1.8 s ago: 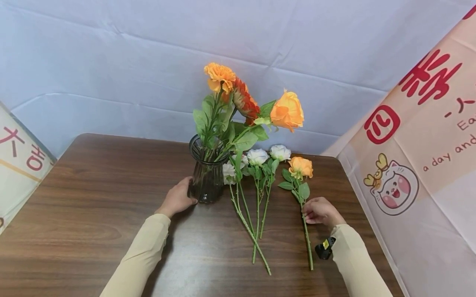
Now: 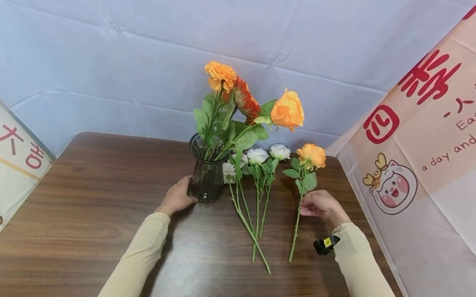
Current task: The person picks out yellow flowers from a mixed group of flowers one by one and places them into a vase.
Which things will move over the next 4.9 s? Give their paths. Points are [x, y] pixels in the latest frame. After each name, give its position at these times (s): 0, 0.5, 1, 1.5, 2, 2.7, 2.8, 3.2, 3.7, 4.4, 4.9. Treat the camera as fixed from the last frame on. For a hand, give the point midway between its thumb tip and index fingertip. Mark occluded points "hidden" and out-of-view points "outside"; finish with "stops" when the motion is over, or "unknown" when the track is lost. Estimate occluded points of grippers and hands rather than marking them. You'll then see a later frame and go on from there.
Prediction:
yellow-orange rose with leafy stem: [305, 181] [306, 180] [311, 178] [316, 179] [323, 177] [322, 173] [322, 171] [323, 166] [326, 155] [328, 142] [329, 134]
right hand: [306, 203] [307, 199] [308, 201] [307, 201] [307, 196] [303, 188] [303, 186] [303, 181] [303, 171] [305, 157] [303, 149]

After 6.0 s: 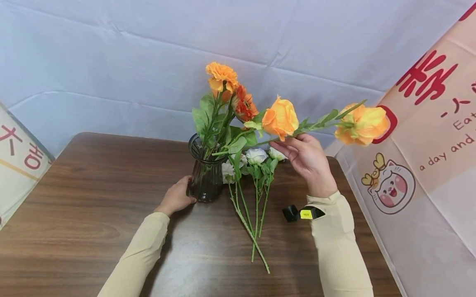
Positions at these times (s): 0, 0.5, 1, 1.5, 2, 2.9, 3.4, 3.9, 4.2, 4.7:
yellow-orange rose with leafy stem: [323, 125] [321, 118] [319, 113] [313, 109] [301, 109] [284, 110] [275, 112] [271, 115] stops
right hand: [287, 132] [282, 129] [275, 126] [270, 124] [259, 127] [246, 135] [241, 140] [237, 149] [237, 153] [237, 153]

